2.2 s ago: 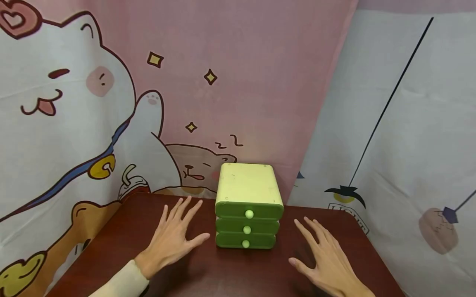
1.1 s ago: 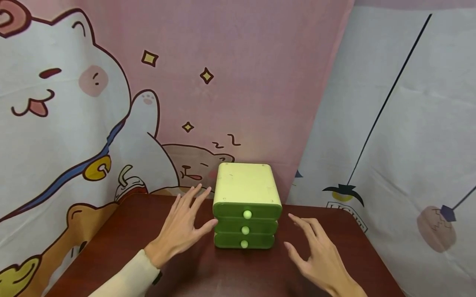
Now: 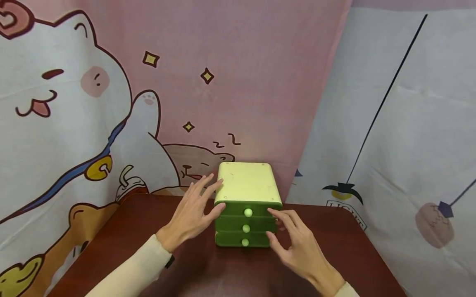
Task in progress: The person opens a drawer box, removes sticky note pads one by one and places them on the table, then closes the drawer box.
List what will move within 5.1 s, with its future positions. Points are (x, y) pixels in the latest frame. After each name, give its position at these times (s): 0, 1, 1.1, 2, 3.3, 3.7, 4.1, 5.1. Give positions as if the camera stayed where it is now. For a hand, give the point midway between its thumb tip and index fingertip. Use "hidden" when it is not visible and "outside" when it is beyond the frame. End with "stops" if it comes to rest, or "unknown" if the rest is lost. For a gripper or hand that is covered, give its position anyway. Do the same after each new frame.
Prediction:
left hand: (228, 193) (230, 181) (231, 181) (237, 178) (237, 178) unknown
right hand: (275, 223) (261, 220) (260, 220) (253, 217) (249, 216) (250, 217) (250, 219) (250, 227)

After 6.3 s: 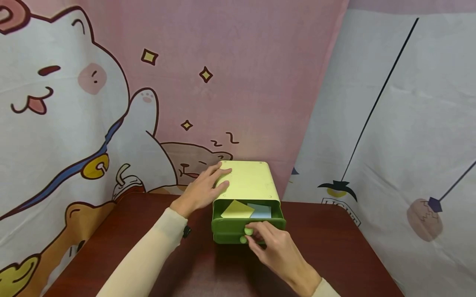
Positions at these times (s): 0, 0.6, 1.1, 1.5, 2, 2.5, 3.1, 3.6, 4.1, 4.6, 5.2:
green top drawer with round knob: (248, 219) (249, 221) (248, 223) (249, 225) (250, 229) (250, 231) stops
right hand: (251, 234) (253, 240) (252, 243) (253, 248) (253, 256) (254, 259) (255, 263) (255, 267) stops

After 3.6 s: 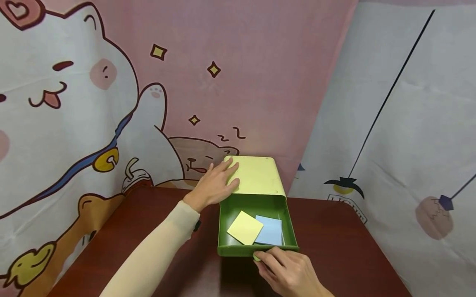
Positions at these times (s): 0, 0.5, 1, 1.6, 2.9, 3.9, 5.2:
right hand: (261, 261) (261, 261) (259, 263) (262, 264) (269, 241) (252, 220) (244, 232)

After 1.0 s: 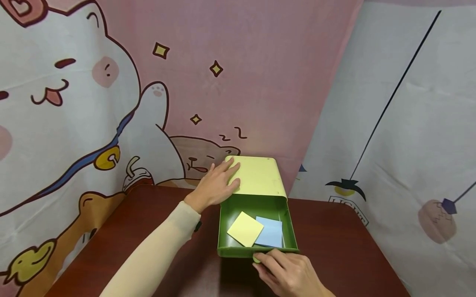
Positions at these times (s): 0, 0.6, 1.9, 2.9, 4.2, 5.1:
right hand: (260, 264) (262, 265) (270, 242) (253, 220) (244, 232) (247, 237)

